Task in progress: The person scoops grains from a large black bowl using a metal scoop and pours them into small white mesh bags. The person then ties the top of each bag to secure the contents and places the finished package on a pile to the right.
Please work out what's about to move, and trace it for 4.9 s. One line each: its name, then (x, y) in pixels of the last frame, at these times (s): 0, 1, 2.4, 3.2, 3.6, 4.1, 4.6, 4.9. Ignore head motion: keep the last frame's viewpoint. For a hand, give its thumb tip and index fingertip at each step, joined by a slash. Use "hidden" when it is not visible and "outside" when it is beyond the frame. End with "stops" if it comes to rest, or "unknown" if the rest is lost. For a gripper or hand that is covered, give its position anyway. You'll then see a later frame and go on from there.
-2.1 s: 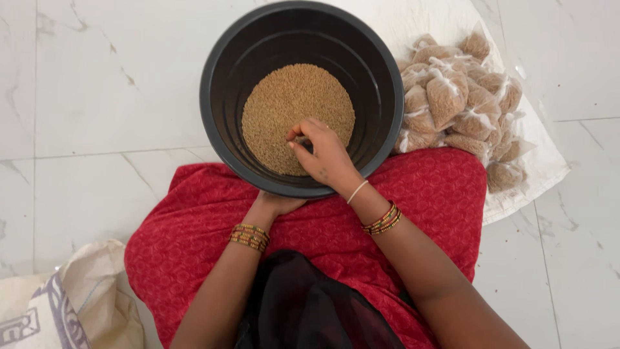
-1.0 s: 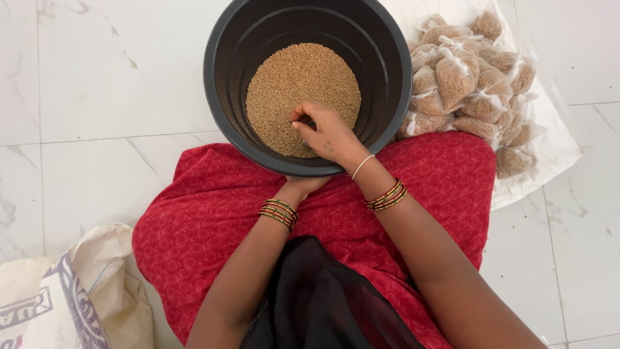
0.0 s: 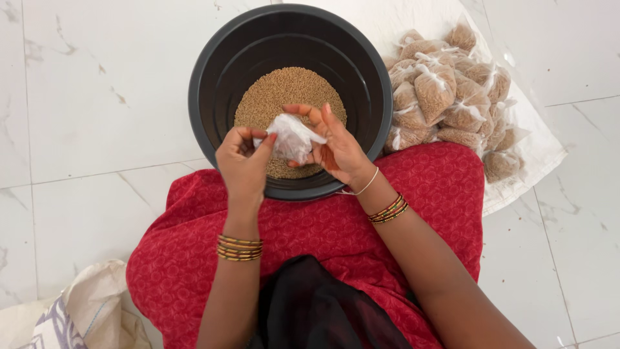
small white mesh bag: (293, 138) (309, 116) (305, 121) (301, 132) (304, 169) (303, 169) (291, 130) (270, 120)
left hand: (274, 133)/(265, 130) (295, 141)/(289, 138) (306, 134)/(288, 129) (287, 142)/(283, 134) (291, 160)/(295, 153) (293, 165)/(294, 158) (282, 153)/(286, 141) (257, 141)/(247, 115)
right hand: (325, 108)/(288, 111) (323, 108)/(325, 108) (322, 114)/(323, 111) (324, 123)/(322, 128) (312, 168)/(299, 162) (314, 185)/(305, 182) (319, 154)/(305, 121) (319, 121)/(310, 93)

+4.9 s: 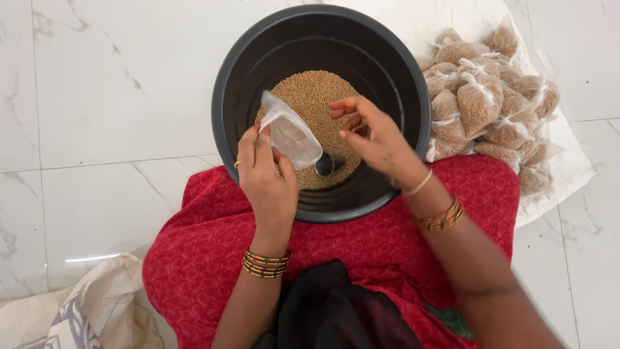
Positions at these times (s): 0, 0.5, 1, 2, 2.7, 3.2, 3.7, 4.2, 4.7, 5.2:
small metal scoop cup: (325, 165) (321, 159) (324, 157) (333, 152) (338, 117) (307, 170) (324, 156) (308, 152) (338, 143) (340, 157)
small white mesh bag: (291, 133) (272, 126) (273, 128) (311, 147) (299, 142) (292, 138) (291, 137) (301, 146) (301, 142) (319, 160)
left hand: (275, 154)/(267, 127) (269, 155)/(247, 121) (270, 157)/(248, 122) (300, 164)/(304, 131) (285, 159)/(279, 121) (282, 157)/(270, 121) (280, 154)/(273, 118) (292, 161)/(295, 122) (287, 159)/(286, 121) (298, 167)/(314, 147)
right hand: (340, 134)/(332, 105) (323, 167)/(325, 161) (280, 165)/(273, 162) (328, 171)/(330, 138) (339, 127)/(331, 106) (308, 180)/(295, 168) (337, 175)/(342, 162) (316, 154)/(296, 137) (340, 163)/(337, 134) (336, 166)/(310, 142)

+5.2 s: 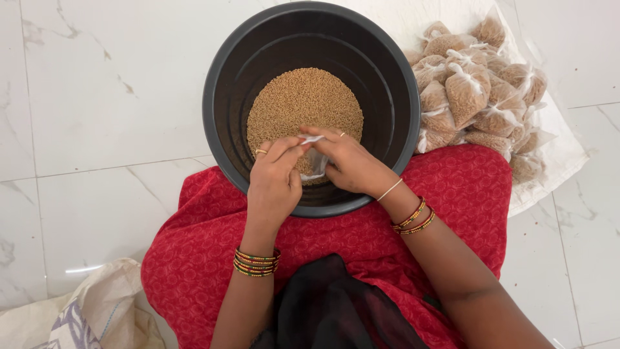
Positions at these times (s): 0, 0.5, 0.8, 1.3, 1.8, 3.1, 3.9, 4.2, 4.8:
small white mesh bag: (312, 158) (327, 135) (313, 153) (314, 163) (335, 162) (327, 179) (322, 166) (322, 168) (327, 172)
left hand: (291, 166)/(306, 145) (325, 172)/(301, 157) (297, 150)/(286, 159) (277, 158)/(289, 154) (299, 162)/(306, 144) (320, 164)/(315, 160) (315, 156)/(321, 151) (313, 155)/(316, 140) (314, 163)/(313, 154)
right hand: (330, 163)/(302, 141) (344, 134)/(333, 113) (333, 145)/(335, 143) (346, 146)/(349, 142) (360, 149)/(353, 144) (328, 172)/(335, 169) (326, 162)/(333, 161) (324, 160)/(323, 150) (331, 168)/(326, 175)

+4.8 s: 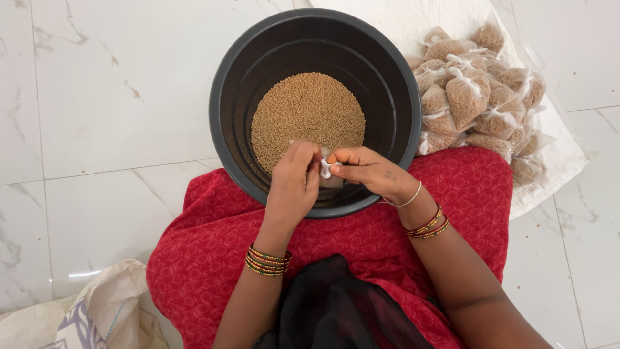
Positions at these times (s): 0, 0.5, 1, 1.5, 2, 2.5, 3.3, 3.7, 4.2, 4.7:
small white mesh bag: (329, 172) (315, 167) (302, 157) (308, 158) (477, 89) (519, 99) stops
left hand: (316, 162)/(315, 154) (322, 165)/(322, 146) (287, 143)/(282, 150) (290, 145)/(285, 153) (306, 152)/(301, 154) (302, 149)/(297, 154) (294, 186)/(278, 157) (247, 162)/(251, 148) (236, 167)/(226, 157) (301, 152)/(299, 135)
right hand: (334, 168)/(328, 175) (333, 162)/(322, 162) (320, 169)/(319, 169) (329, 156)/(326, 158) (507, 107)/(501, 108) (444, 112)/(447, 111) (404, 122)/(407, 111) (403, 122)/(407, 111) (403, 122)/(406, 112) (359, 151)/(371, 121)

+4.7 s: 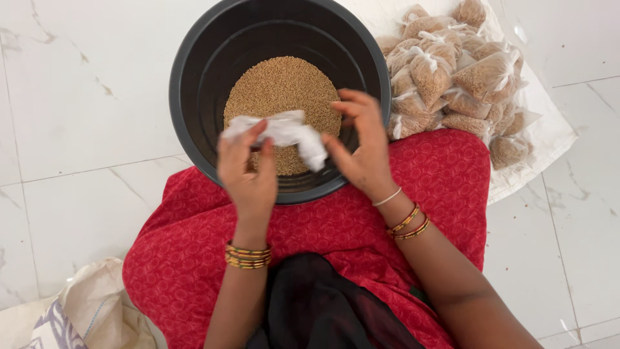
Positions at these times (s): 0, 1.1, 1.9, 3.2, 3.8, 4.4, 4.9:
small white mesh bag: (279, 134) (289, 128) (291, 137) (291, 132) (295, 131) (269, 121) (263, 119)
left hand: (270, 139)/(264, 121) (259, 134)/(246, 124) (275, 133)/(236, 124) (278, 148)/(273, 131) (272, 153)/(268, 143) (286, 141)/(278, 123) (274, 143)/(258, 112)
right hand: (329, 136)/(339, 105) (346, 108)/(343, 106) (320, 131)/(344, 136) (304, 173)/(317, 161) (321, 147)/(313, 148) (294, 153)/(289, 126) (333, 160)/(327, 163)

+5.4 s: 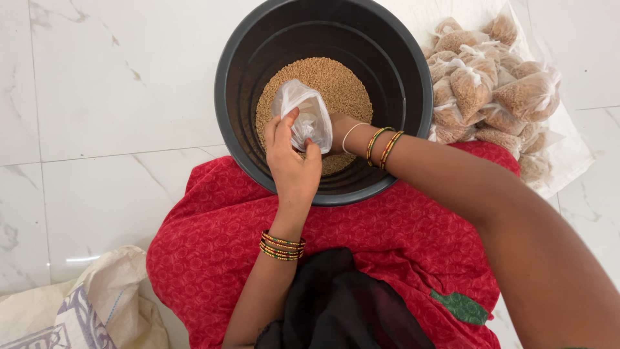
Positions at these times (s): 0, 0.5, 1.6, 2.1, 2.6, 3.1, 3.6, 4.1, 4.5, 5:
small metal scoop cup: hidden hidden (319, 58) (322, 126) (302, 134) (303, 121) (303, 113) (304, 107) (310, 71) (314, 126)
small white mesh bag: (303, 116) (297, 114) (298, 113) (299, 112) (297, 116) (304, 128) (300, 130) (298, 125) stops
left hand: (307, 143)/(296, 110) (303, 139)/(287, 109) (303, 140)/(288, 107) (312, 148)/(306, 107) (310, 137)/(296, 95) (298, 145)/(286, 103) (296, 147)/(281, 107) (295, 144)/(278, 105) (297, 142)/(279, 102) (304, 144)/(294, 101)
right hand: (314, 148)/(308, 138) (296, 158)/(288, 152) (321, 85)/(327, 72) (331, 141)/(318, 114) (312, 135)/(296, 116) (351, 111)/(340, 98) (330, 172)/(322, 161) (296, 120)/(297, 114) (306, 92)/(320, 84) (326, 140)/(313, 108)

